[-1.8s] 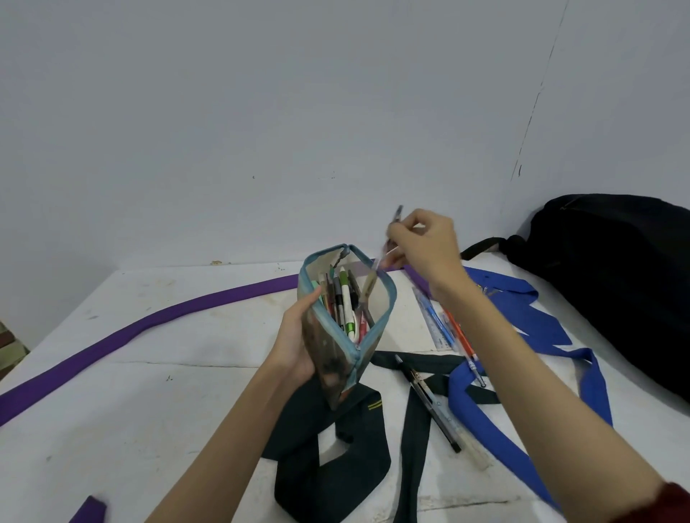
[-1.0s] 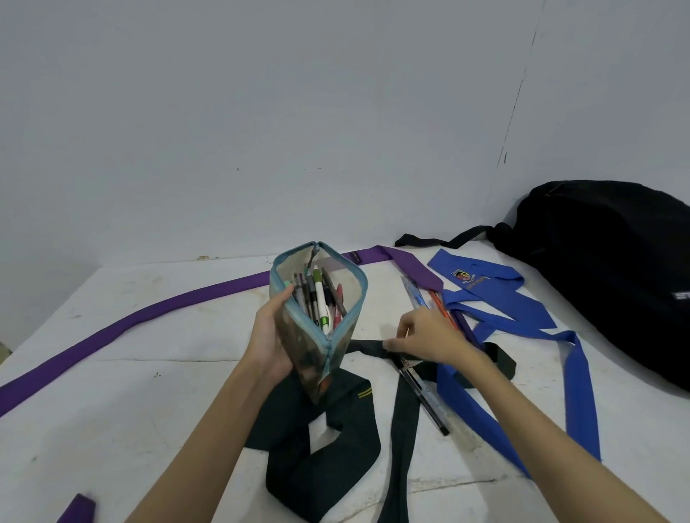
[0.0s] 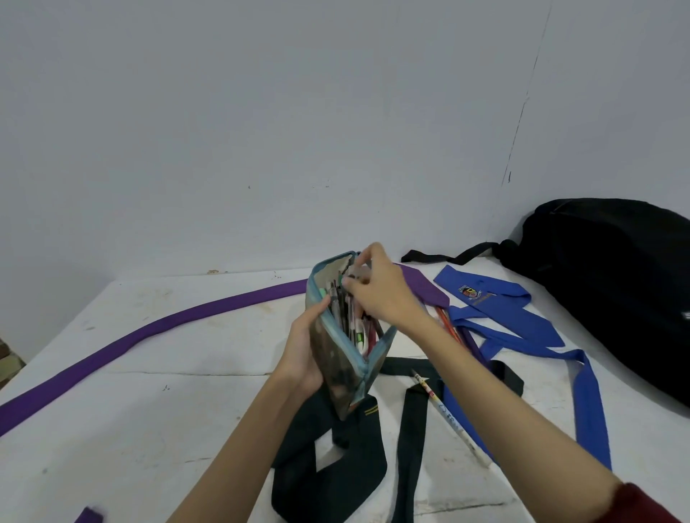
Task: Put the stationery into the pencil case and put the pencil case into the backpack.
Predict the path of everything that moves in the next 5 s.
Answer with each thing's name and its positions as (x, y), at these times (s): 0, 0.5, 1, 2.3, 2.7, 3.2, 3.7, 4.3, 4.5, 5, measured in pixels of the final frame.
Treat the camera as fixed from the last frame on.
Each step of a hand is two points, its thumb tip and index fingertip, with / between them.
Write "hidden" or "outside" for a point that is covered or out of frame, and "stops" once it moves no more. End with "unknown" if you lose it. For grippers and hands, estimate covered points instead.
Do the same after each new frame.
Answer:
translucent pencil case with blue zipper: (348, 340) (345, 338) (345, 339) (375, 324) (381, 323) (379, 327) (348, 327) (351, 326) (359, 326) (364, 331)
white patterned pencil: (450, 417) (450, 417) (435, 385) (366, 299) stops
purple pen: (472, 345) (472, 345) hidden (478, 365) (461, 236) (383, 291) (353, 293) stops
light blue pen: (432, 320) (432, 320) (432, 320) (432, 320) (432, 320) (430, 321) (429, 322) (419, 254) (397, 284) (382, 297)
left hand: (334, 297)/(355, 298) (326, 298)/(345, 301) (329, 299)/(344, 303) (360, 298)/(375, 299) (366, 296)/(381, 297) (367, 296)/(380, 292) (333, 297)/(347, 298) (337, 297)/(351, 298) (347, 294)/(361, 294) (349, 297)/(366, 299)
right hand: (345, 277)/(354, 266) (393, 274)/(390, 282) (407, 347)/(410, 349) (454, 336)/(468, 343) (471, 223)/(485, 223) (377, 276)/(390, 280) (432, 323)/(438, 330) (416, 259)/(418, 274) (395, 286)/(402, 298) (437, 271)/(443, 286)

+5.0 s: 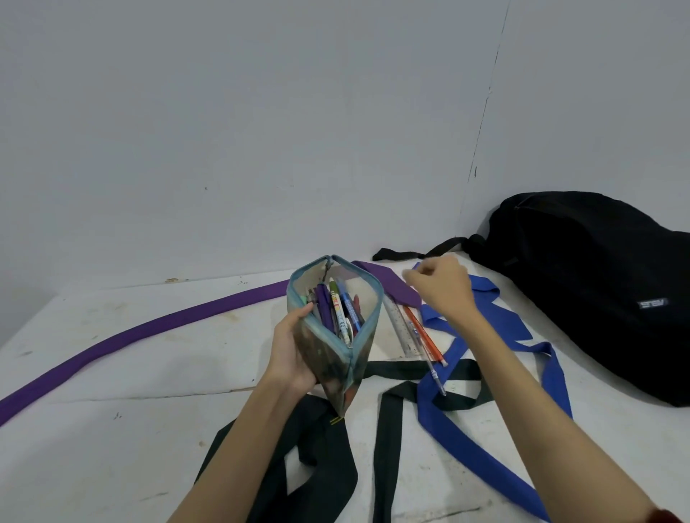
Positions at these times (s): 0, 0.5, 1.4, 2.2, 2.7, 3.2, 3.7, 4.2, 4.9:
translucent pencil case with blue zipper: (334, 339) (325, 338) (363, 346) (340, 335) (341, 339) (333, 341) (315, 331) (320, 331) (331, 345)
silver-white pen: (427, 359) (423, 351) (371, 311) (345, 305) (345, 305) hidden hidden hidden hidden
orange pen: (424, 334) (424, 334) hidden (426, 335) (393, 283) (317, 309) stops
clear plastic ruler: (402, 328) (402, 328) (402, 328) (402, 328) (402, 328) (402, 328) (387, 321) (391, 275) (338, 316)
left hand: (317, 304)/(335, 304) (308, 305)/(325, 305) (352, 307)/(367, 303) (322, 302)/(338, 300) (322, 305)/(337, 301) (317, 307)/(330, 303) (296, 303)/(310, 299) (300, 300)/(315, 300) (317, 310)/(332, 308)
right hand: (407, 271)/(413, 287) (405, 319)/(412, 322) (357, 278)/(365, 287) (418, 311)/(428, 317) (384, 281)/(393, 290) (352, 270)/(356, 283) (385, 324)/(401, 320) (398, 271)/(409, 281) (338, 307)/(342, 318)

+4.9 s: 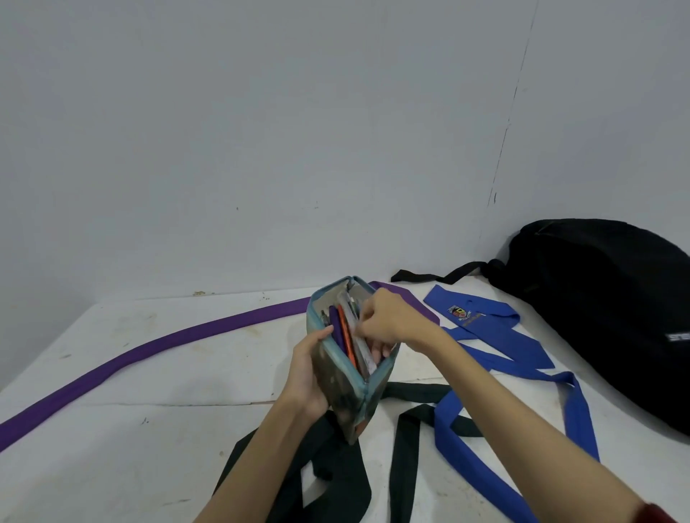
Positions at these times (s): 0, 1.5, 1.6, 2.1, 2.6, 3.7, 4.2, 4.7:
translucent pencil case with blue zipper: (350, 362) (373, 368) (373, 368) (362, 357) (361, 364) stops
left hand: (338, 327)/(352, 326) (329, 362)/(337, 365) (321, 359)/(332, 363) (331, 357)/(330, 335) (332, 372)/(333, 350) (332, 357)/(330, 340) (325, 348)/(329, 338) (316, 344)/(315, 332)
right hand: (358, 326)/(362, 336) (427, 322)/(423, 331) (428, 322)/(425, 332) (421, 333)/(409, 339) (362, 358)/(348, 337) (392, 352)/(380, 337) (368, 352)/(350, 343) (320, 319)/(329, 332)

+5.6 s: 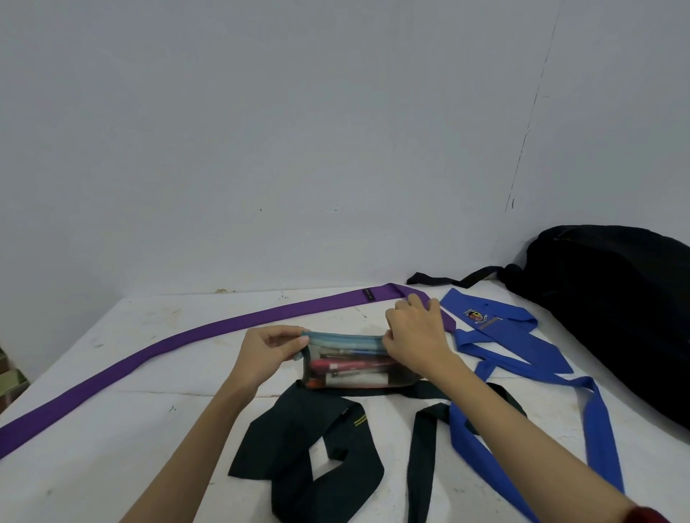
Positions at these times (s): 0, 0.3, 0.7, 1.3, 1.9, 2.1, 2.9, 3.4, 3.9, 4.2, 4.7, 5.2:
translucent pencil case with blue zipper: (359, 361) (365, 367) (363, 357) (359, 360) (359, 356) (361, 356) (431, 338) (541, 345) (620, 308) (625, 272) (624, 268) (635, 270)
black backpack: (620, 320) (620, 320) (620, 320) (620, 320) (620, 320) (620, 320) (620, 320) (620, 320) outside outside outside outside
left hand: (306, 338)/(310, 330) (371, 377)/(355, 333) (386, 383)/(379, 339) (381, 372)/(367, 344) (378, 378)/(370, 340) (377, 378)/(372, 337) (453, 316)/(444, 318) (557, 307)/(550, 325) (623, 274)/(615, 290) (620, 241)/(621, 258) (629, 249)/(633, 258) (643, 258)/(609, 246)
right hand: (391, 323)/(394, 325) (375, 342)/(379, 330) (409, 377)/(399, 309) (372, 327)/(387, 331) (428, 314)/(431, 303) (436, 326)/(435, 313) (456, 297)/(454, 305) (636, 283)/(658, 289) (687, 259)/outside outside (679, 256)/(683, 249) (689, 257)/(680, 248)

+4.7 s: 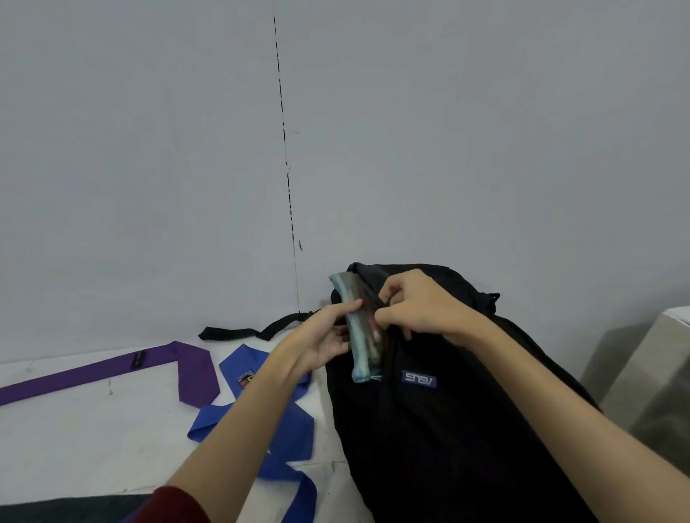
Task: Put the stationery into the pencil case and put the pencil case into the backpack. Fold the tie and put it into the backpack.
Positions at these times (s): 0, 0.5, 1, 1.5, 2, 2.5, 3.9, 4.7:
black backpack: (453, 397) (458, 401) (443, 412) (444, 497) outside stops
blue tie with crest: (280, 437) (280, 437) (280, 437) (280, 437) (241, 427) (133, 279) outside outside
left hand: (363, 305)/(372, 314) (372, 317)/(358, 298) (385, 341)/(392, 325) (262, 395)/(275, 389) (211, 422)/(216, 407) (122, 241)/(138, 241) outside outside/(2, 115)
right hand: (381, 320)/(384, 311) (387, 322)/(384, 310) (381, 324)/(374, 309) (351, 356)/(362, 351) (261, 429)/(265, 417) (147, 233)/(146, 249) outside outside

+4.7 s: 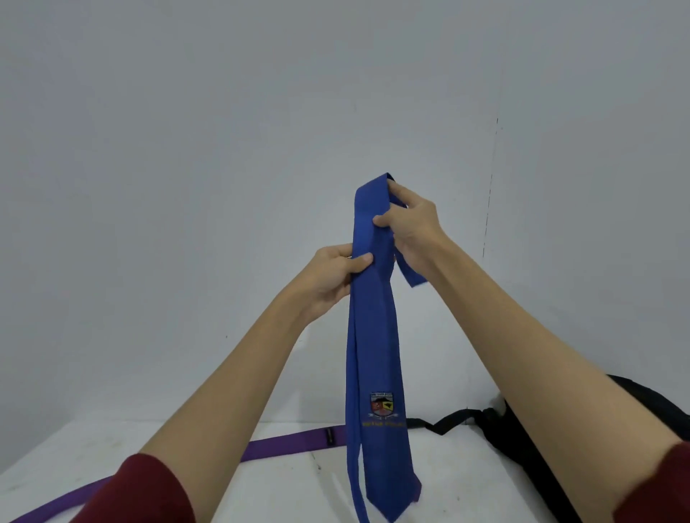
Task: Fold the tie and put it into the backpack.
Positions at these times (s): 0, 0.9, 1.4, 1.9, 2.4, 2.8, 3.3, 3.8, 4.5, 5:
blue tie with crest: (374, 302) (365, 332) (370, 346) (366, 337) (375, 335) (389, 336) stops
left hand: (371, 255)/(384, 253) (340, 269)/(359, 285) (348, 282)/(360, 279) (364, 256)/(377, 281) (354, 310)/(363, 286) (361, 331)/(364, 318) (357, 336)/(357, 337) (354, 330)/(352, 332) (347, 271)/(342, 266) (388, 294)/(396, 293)
right hand: (375, 220)/(378, 184) (364, 265)/(366, 281) (371, 350)/(385, 363) (366, 266)/(348, 282) (364, 267)/(352, 277) (379, 254)/(368, 260) (392, 220)/(374, 219) (389, 215)/(375, 207) (378, 209)/(361, 207) (393, 209)/(379, 203)

